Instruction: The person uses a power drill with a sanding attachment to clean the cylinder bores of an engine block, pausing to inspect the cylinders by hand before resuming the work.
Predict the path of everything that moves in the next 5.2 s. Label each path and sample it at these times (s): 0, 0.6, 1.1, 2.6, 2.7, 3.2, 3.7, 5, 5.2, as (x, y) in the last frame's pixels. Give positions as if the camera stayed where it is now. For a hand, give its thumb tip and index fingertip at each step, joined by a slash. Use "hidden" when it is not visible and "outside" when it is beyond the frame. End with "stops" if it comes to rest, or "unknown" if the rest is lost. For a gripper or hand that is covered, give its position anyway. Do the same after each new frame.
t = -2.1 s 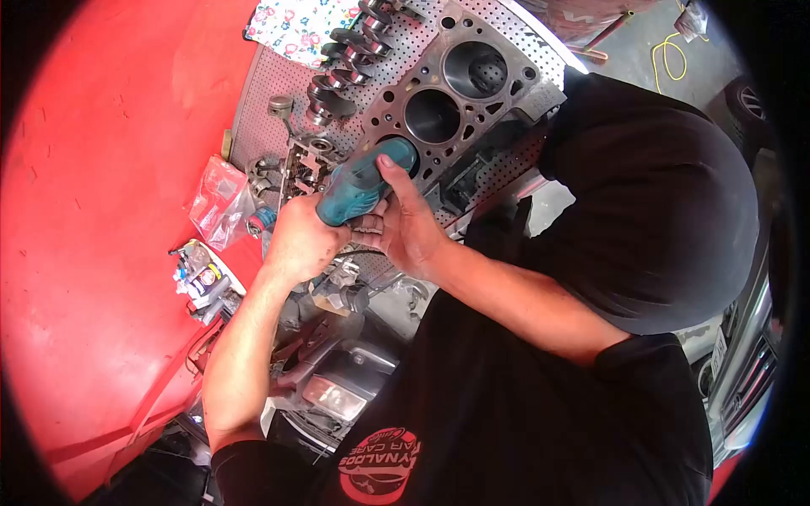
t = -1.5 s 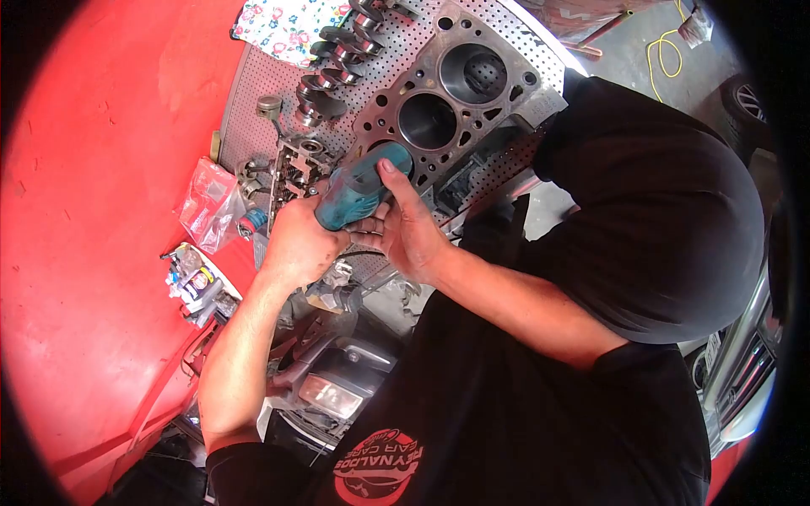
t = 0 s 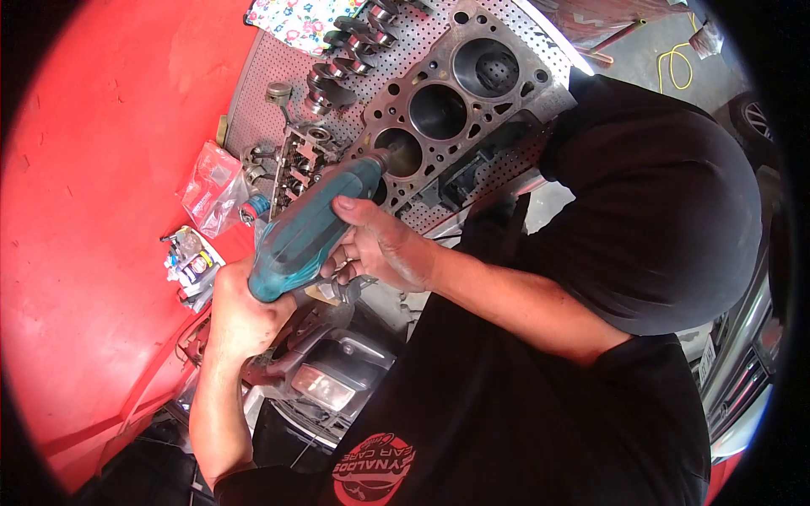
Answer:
teal power drill with sanding attachment: (311, 228) (302, 237) (308, 230) (356, 183) (359, 179) (370, 173) (339, 212) (314, 234) (310, 239)
left hand: (282, 297)/(291, 270) (278, 305)/(282, 278) (278, 294)/(282, 273) (327, 237)/(331, 224) (334, 232)/(339, 217) (351, 223)/(353, 206) (313, 272)/(315, 257) (291, 303)/(296, 283) (289, 307)/(294, 285)
right hand: (340, 196)/(305, 237) (332, 206)/(300, 247) (336, 200)/(302, 238) (382, 158)/(337, 193) (381, 157)/(336, 192) (390, 152)/(346, 180) (369, 183)/(335, 204) (342, 210)/(313, 228) (337, 216)/(306, 233)

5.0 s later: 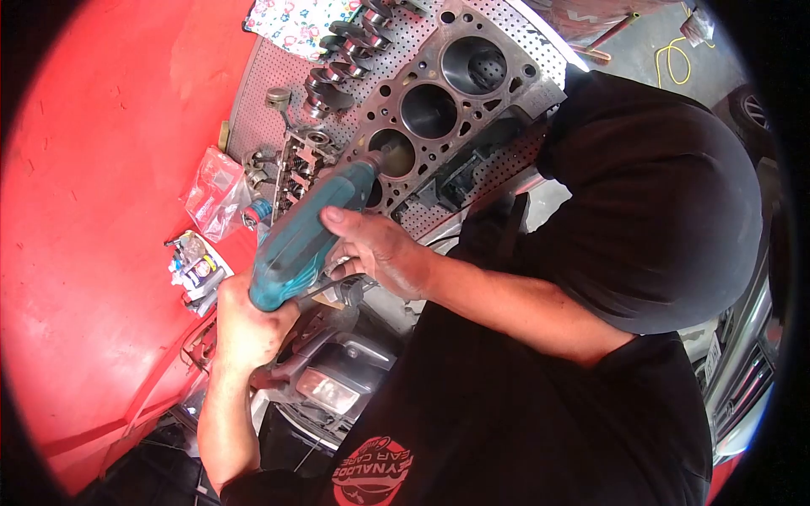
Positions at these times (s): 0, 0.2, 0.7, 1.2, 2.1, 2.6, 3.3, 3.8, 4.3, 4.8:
teal power drill with sanding attachment: (308, 233) (303, 238) (307, 230) (321, 217) (362, 171) (362, 174) (296, 250) (314, 222) (305, 224) (293, 220)
left hand: (286, 300)/(290, 281) (284, 304)/(288, 283) (284, 300)/(288, 279) (298, 280)/(297, 266) (345, 222)/(348, 205) (343, 226)/(344, 211) (276, 321)/(278, 300) (291, 286)/(293, 276) (284, 291)/(286, 279) (275, 291)/(279, 281)
right hand: (331, 208)/(307, 228) (327, 213)/(300, 232) (330, 207)/(303, 232) (349, 184)/(315, 209) (370, 177)/(341, 192) (393, 156)/(348, 183) (325, 219)/(299, 238) (343, 190)/(314, 215) (341, 193)/(311, 215) (324, 206)/(297, 224)

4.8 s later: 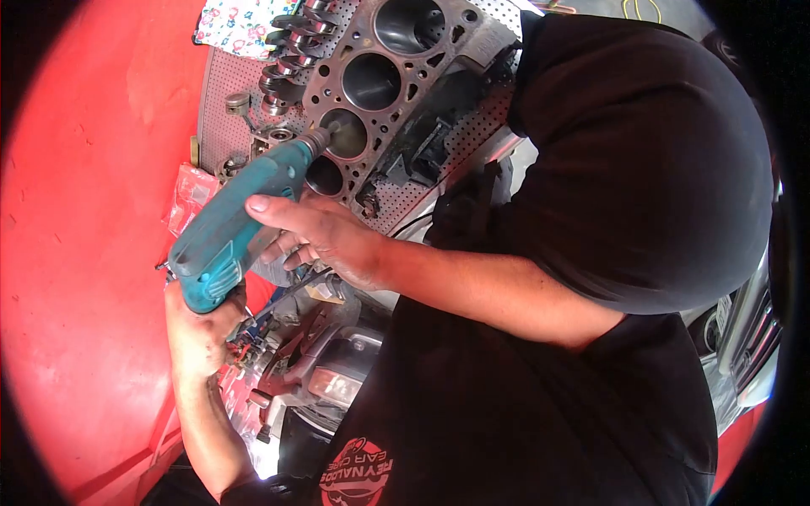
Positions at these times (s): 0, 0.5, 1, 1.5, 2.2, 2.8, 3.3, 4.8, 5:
teal power drill with sanding attachment: (238, 220) (234, 207) (239, 205) (293, 177) (298, 167) (242, 222) (241, 223) (236, 227) (234, 225)
left hand: (235, 296)/(238, 286) (229, 281)/(231, 275) (232, 278)/(234, 275) (284, 239)/(287, 228) (284, 228)/(289, 219) (240, 295)/(243, 284) (241, 295)/(246, 284) (238, 300)/(244, 287) (235, 298)/(239, 288)
right hand: (254, 199)/(245, 223) (251, 184)/(241, 210) (252, 185)/(241, 206) (305, 159)/(273, 189) (319, 152)/(297, 173) (256, 210)/(252, 206) (253, 213)/(251, 204) (243, 219)/(242, 209) (240, 216)/(242, 209)

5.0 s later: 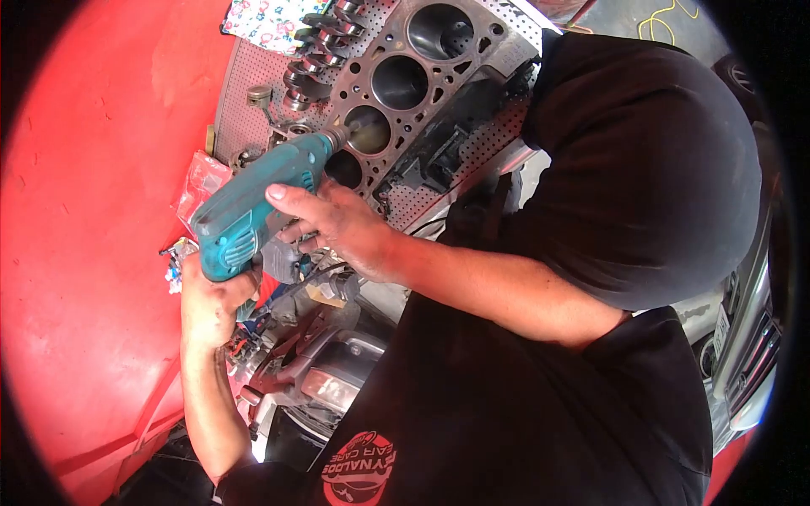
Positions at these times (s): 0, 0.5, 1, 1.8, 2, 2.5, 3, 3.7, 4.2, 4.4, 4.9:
teal power drill with sanding attachment: (258, 201) (258, 203) (256, 198) (256, 201) (255, 210) (290, 321) (336, 334) (356, 343) (356, 337) (357, 336) (347, 327)
left hand: (248, 275)/(254, 265) (252, 276)/(257, 268) (251, 274)/(255, 266) (249, 278)/(254, 266) (252, 289)/(255, 272) (352, 367)/(335, 358) (351, 358)/(356, 305) (361, 365)/(371, 325) (360, 356)/(369, 319) (360, 355)/(370, 317) (349, 343)/(359, 310)
right hand: (270, 188)/(265, 188) (269, 188)/(265, 189) (272, 187)/(269, 185) (271, 191)/(262, 188) (269, 198)/(265, 195) (271, 360)/(279, 310) (327, 363)/(343, 317) (357, 112)/(338, 83) (355, 111)/(345, 85) (349, 109)/(334, 89) (332, 132)/(336, 138)

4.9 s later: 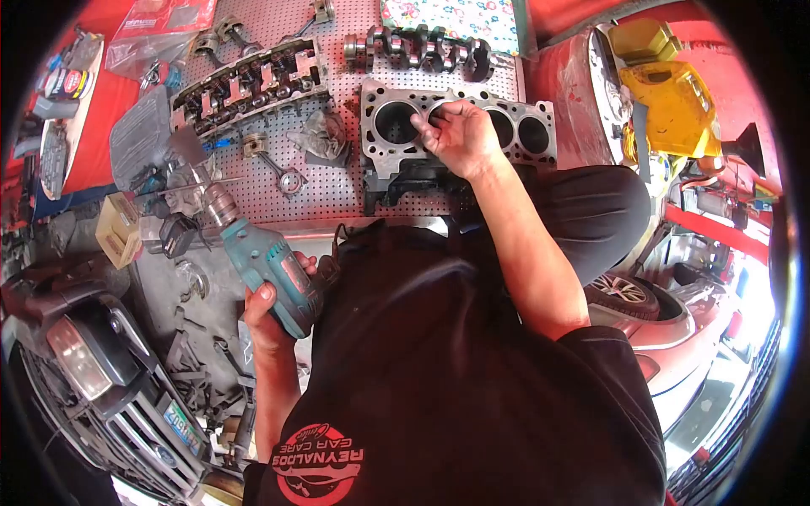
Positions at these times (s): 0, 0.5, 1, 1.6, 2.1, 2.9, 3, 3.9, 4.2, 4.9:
teal power drill with sanding attachment: (265, 264) (267, 251) (406, 198) (495, 249) (495, 248) (499, 227) (495, 227) (491, 232) (372, 200) (289, 264)
left hand: (264, 287)/(289, 253) (267, 272)/(292, 242) (413, 254)/(393, 186) (401, 107)/(442, 117) (414, 153)/(432, 139) (470, 164)/(469, 145) (487, 143)/(478, 135) (466, 233)/(457, 179) (402, 254)/(374, 192) (319, 300)/(303, 263)
right hand: (446, 103)/(434, 107) (468, 95)/(443, 96) (381, 217)/(402, 166) (485, 255)/(488, 228) (483, 252)/(490, 229) (494, 227)/(488, 209) (484, 228)/(491, 207) (495, 221)/(495, 196) (370, 210)/(389, 167) (458, 107)/(455, 79)

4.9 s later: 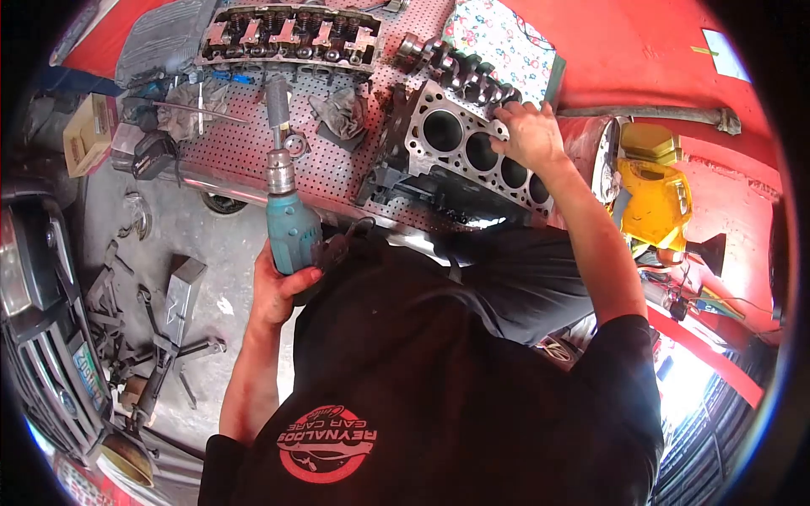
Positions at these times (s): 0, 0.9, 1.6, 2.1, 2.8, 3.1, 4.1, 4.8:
teal power drill with sanding attachment: (292, 225) (292, 221) (299, 215) (301, 216) (294, 232) (296, 227) (450, 161) (528, 142)
left hand: (319, 273)/(304, 229) (319, 267)/(309, 226) (324, 261)/(315, 222) (325, 260)/(316, 222) (320, 277)/(305, 237) (325, 272)/(310, 231) (371, 258)/(361, 163) (525, 183)/(520, 167)
right hand: (496, 141)/(503, 117) (518, 122)/(477, 112) (528, 127)/(495, 118) (538, 120)/(532, 117) (522, 124)/(522, 94) (454, 183)/(456, 169) (535, 160)/(479, 157) (544, 153)/(502, 122)

